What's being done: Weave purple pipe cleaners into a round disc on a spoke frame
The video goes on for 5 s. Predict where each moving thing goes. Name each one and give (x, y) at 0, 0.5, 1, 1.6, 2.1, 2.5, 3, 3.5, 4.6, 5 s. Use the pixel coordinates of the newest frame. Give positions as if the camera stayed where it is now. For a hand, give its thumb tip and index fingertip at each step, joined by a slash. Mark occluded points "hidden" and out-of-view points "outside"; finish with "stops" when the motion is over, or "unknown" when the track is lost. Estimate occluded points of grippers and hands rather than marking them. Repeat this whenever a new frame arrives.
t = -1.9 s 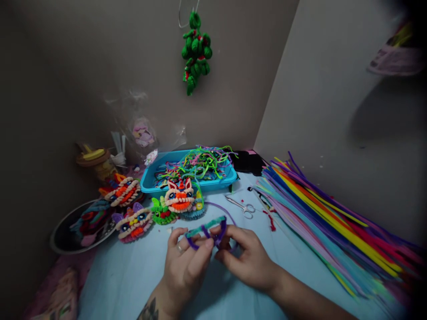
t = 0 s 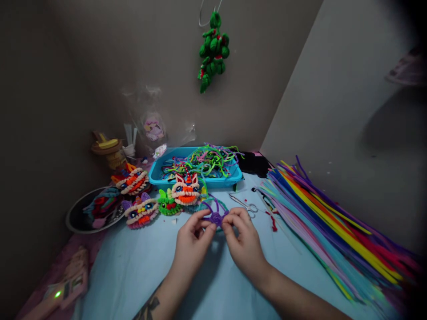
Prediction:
purple pipe cleaner spoke frame with teal ring: (215, 217) (206, 213) (207, 216) (209, 217) (206, 220) (206, 220) (207, 223) (213, 225) stops
left hand: (216, 225)/(210, 213) (210, 218)/(201, 212) (208, 219)/(206, 214) (211, 225)/(214, 218) (209, 226)/(208, 221) (207, 226)/(207, 220) (208, 227)/(208, 222) (215, 232)/(216, 224) (213, 230)/(216, 222) (211, 228)/(212, 218)
right hand: (226, 222)/(222, 227) (223, 226)/(218, 223) (235, 216)/(230, 216) (238, 212)/(233, 211) (249, 208)/(247, 204) (257, 199)/(251, 192) (258, 198)/(253, 197) (241, 211)/(240, 209) (227, 228)/(224, 218) (224, 240)/(218, 215)

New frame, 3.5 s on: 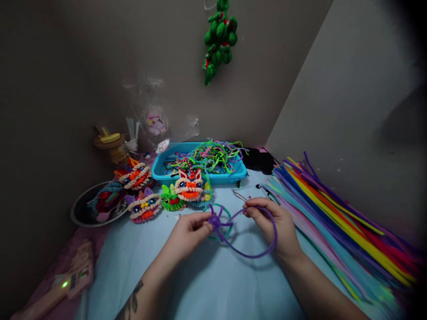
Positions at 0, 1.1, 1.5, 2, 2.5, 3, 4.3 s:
purple pipe cleaner spoke frame with teal ring: (217, 221) (220, 222) (218, 222) (209, 206) (208, 206) (208, 207) (222, 225)
left hand: (219, 228)/(220, 220) (217, 227)/(220, 218) (215, 224)/(216, 215) (208, 211)/(202, 204) (209, 212)/(201, 207) (210, 212)/(202, 207) (223, 227)/(224, 220)
right hand: (246, 208)/(245, 206) (231, 224)/(228, 214) (229, 236)/(223, 211) (229, 224)/(228, 206) (226, 242)/(230, 245) (235, 218)/(233, 207) (233, 219)/(230, 219)

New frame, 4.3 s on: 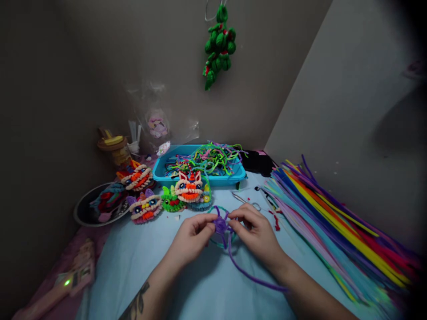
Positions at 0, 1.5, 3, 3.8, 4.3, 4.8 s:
purple pipe cleaner spoke frame with teal ring: (220, 226) (217, 217) (207, 207) (212, 212) (217, 216) (216, 217)
left hand: (221, 227)/(222, 221) (216, 223)/(217, 213) (209, 218)/(205, 214) (212, 213)/(204, 209) (217, 219)/(210, 216) (216, 218)/(209, 215)
right hand: (231, 220)/(228, 220) (226, 228)/(222, 229) (224, 234)/(225, 214) (229, 227)/(226, 230) (227, 230)/(222, 233) (227, 231)/(224, 234)

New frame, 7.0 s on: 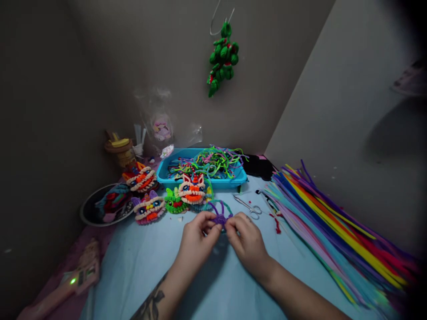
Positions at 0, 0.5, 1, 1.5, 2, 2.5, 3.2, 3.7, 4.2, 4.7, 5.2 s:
purple pipe cleaner spoke frame with teal ring: (220, 219) (219, 218) (220, 218) (218, 221) (223, 215) (217, 213) (201, 203) (205, 206) (208, 209) (214, 212) (218, 212)
left hand: (221, 226)/(218, 220) (222, 225)/(217, 219) (221, 225)/(217, 216) (218, 226)/(219, 218) (214, 220)/(212, 209) (216, 221)/(215, 214) (199, 211)/(194, 204) (205, 213)/(201, 208) (209, 215)/(206, 210) (213, 217)/(211, 213) (216, 218)/(214, 214)
right hand: (229, 225)/(227, 231) (231, 224)/(226, 226) (229, 221)/(227, 227) (229, 224)/(222, 222) (230, 215)/(229, 222) (226, 220)/(223, 219) (230, 221)/(229, 225) (241, 210)/(241, 209) (260, 209)/(260, 208) (247, 208)/(248, 207) (230, 224)/(230, 224)

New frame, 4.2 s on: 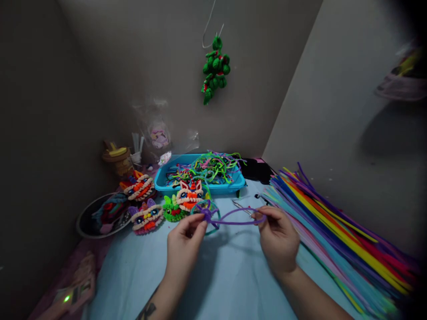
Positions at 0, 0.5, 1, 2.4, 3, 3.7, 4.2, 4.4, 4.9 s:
purple pipe cleaner spoke frame with teal ring: (206, 217) (212, 219) (216, 220) (209, 216) (216, 223) (220, 227) (244, 314) (241, 313) (239, 307)
left hand: (207, 223)/(204, 218) (211, 225)/(209, 221) (214, 226)/(212, 221) (209, 225)/(206, 219) (215, 229)/(214, 224) (221, 234)/(219, 231) outside/(249, 311) (237, 319)/(246, 307) (236, 309)/(245, 297)
right hand: (259, 215)/(258, 214) (245, 214)/(246, 214) (229, 232)/(229, 231) (231, 235)/(229, 220) (229, 266)/(215, 262) (249, 221)/(241, 220) (196, 215)/(193, 212) (194, 211)/(192, 209) (204, 206)/(200, 208)

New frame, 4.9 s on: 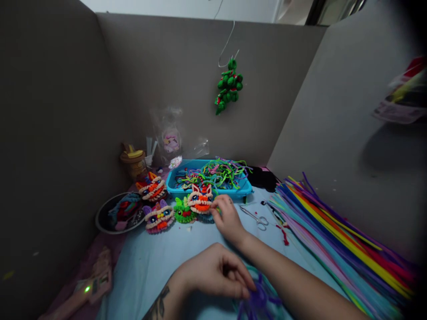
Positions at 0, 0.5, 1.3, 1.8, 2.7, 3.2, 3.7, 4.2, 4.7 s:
purple pipe cleaner spoke frame with teal ring: (257, 299) (232, 226) (234, 225) (235, 225) (233, 225) (226, 220) (230, 221) stops
left hand: (255, 298)/(261, 291) (229, 231)/(231, 228) (232, 231)/(231, 228) (233, 232)/(231, 227) (232, 233)/(232, 230) (228, 227)/(224, 226) (230, 230)/(227, 227) (231, 230)/(228, 227) (232, 232)/(231, 230)
right hand: (216, 208)/(213, 209) (252, 212)/(256, 217) (247, 229)/(242, 230) (242, 233)/(239, 235) (241, 237)/(240, 241) (247, 241)/(240, 236) (239, 253)/(231, 251) (240, 233)/(235, 232) (238, 232)/(236, 236)

